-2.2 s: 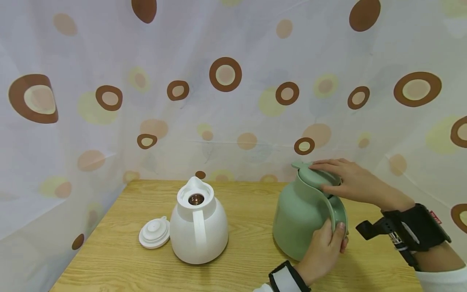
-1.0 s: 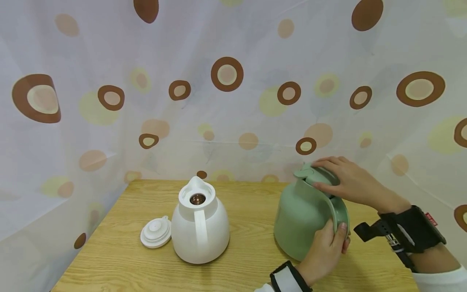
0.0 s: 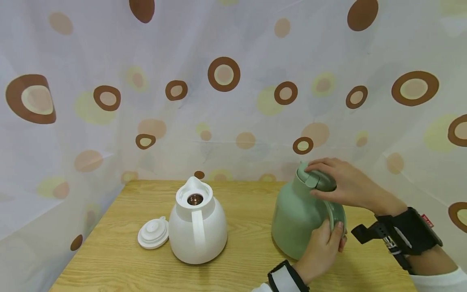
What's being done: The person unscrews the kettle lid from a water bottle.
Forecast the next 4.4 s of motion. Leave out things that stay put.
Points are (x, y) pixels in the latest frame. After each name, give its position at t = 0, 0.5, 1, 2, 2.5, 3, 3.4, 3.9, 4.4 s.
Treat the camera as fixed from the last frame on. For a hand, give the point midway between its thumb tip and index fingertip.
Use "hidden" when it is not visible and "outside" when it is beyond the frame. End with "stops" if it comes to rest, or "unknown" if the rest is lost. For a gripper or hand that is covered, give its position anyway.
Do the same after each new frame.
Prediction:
green and grey kettle lid: (317, 176) (317, 176) (316, 175) (317, 175) (330, 161) (349, 177) (363, 188) (361, 207) hidden
right hand: (310, 180) (315, 181) (309, 176) (310, 170) (337, 151) unknown

